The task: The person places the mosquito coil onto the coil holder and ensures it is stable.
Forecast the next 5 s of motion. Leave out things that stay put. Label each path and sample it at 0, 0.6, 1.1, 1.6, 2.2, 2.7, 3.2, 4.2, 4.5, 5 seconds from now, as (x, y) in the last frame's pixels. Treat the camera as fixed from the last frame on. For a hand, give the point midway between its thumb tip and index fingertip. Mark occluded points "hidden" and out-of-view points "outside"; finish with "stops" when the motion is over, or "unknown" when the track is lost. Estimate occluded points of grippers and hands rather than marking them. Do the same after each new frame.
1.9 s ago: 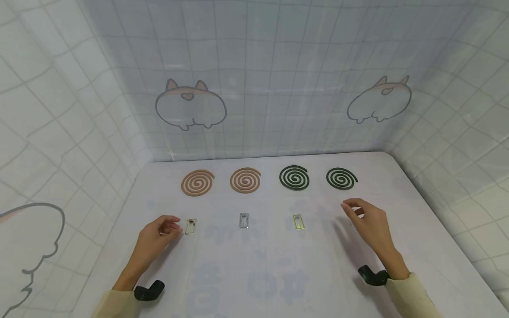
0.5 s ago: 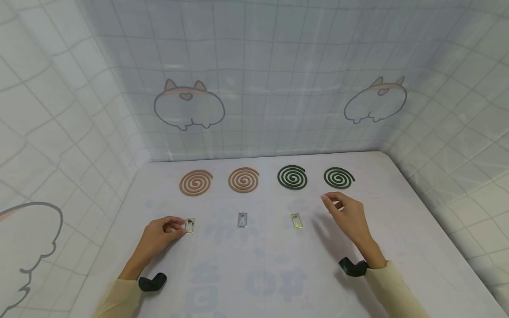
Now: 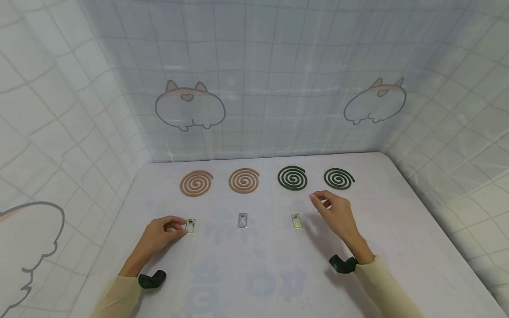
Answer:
right hand: (305, 197) (287, 193) (271, 194) (258, 193) (242, 196) (230, 196) (217, 197) (203, 200) (201, 199) (195, 197)

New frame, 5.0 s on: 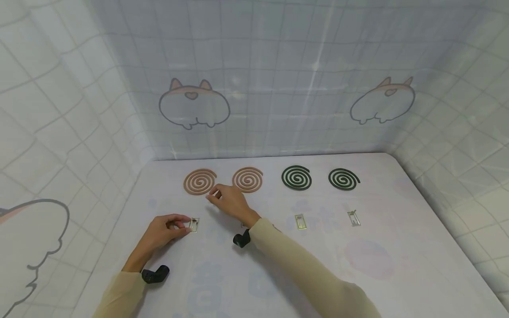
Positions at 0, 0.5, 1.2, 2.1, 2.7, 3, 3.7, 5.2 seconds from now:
right hand: (199, 197) (198, 196) (201, 191) (206, 182) (204, 180) (202, 181) (203, 180) (196, 184)

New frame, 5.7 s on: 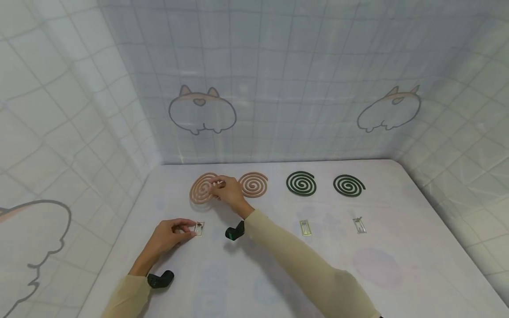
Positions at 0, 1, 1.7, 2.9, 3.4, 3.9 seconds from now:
brown mosquito coil: (205, 189) (198, 196) (194, 206) (188, 218) stops
right hand: (200, 187) (194, 195) (190, 205) (185, 217) stops

